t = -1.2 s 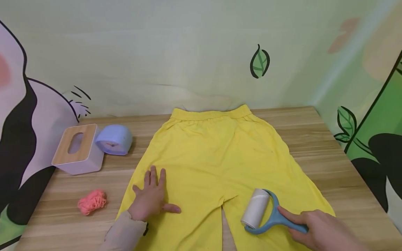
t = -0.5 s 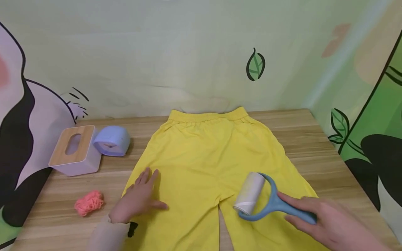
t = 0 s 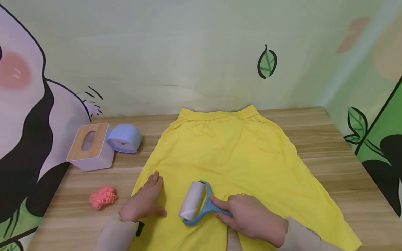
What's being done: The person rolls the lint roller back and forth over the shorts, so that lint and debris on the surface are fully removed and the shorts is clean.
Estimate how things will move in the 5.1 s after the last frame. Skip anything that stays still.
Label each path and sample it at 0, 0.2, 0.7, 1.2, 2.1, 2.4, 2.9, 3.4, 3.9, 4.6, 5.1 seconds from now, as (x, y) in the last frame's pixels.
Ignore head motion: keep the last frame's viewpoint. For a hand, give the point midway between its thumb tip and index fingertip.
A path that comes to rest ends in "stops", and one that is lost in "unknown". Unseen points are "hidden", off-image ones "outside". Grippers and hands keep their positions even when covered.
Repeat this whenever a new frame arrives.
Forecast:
blue-handled lint roller: (199, 204) (221, 213) (256, 230) (224, 203) (180, 164) (198, 170) (244, 187) (284, 204) (190, 151) (203, 153) (256, 169)
right hand: (210, 201) (229, 210) (264, 229) unknown

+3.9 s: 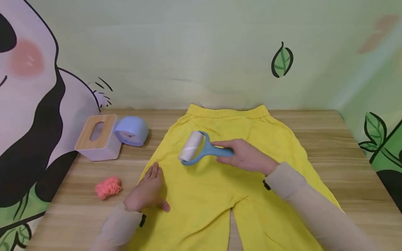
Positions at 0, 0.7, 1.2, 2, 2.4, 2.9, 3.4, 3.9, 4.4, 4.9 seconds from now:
blue-handled lint roller: (197, 149) (210, 151) (263, 171) (313, 178) (197, 171) (176, 178) (212, 197) (182, 173) (169, 182) (201, 204)
left hand: (166, 181) (165, 181) (166, 181) (164, 184) (154, 200) (153, 200) (154, 199) (151, 204) (147, 203) (147, 203)
right hand: (212, 150) (219, 152) (274, 172) (323, 179) (212, 173) (187, 181) (222, 198) (192, 179) (179, 188) (212, 207)

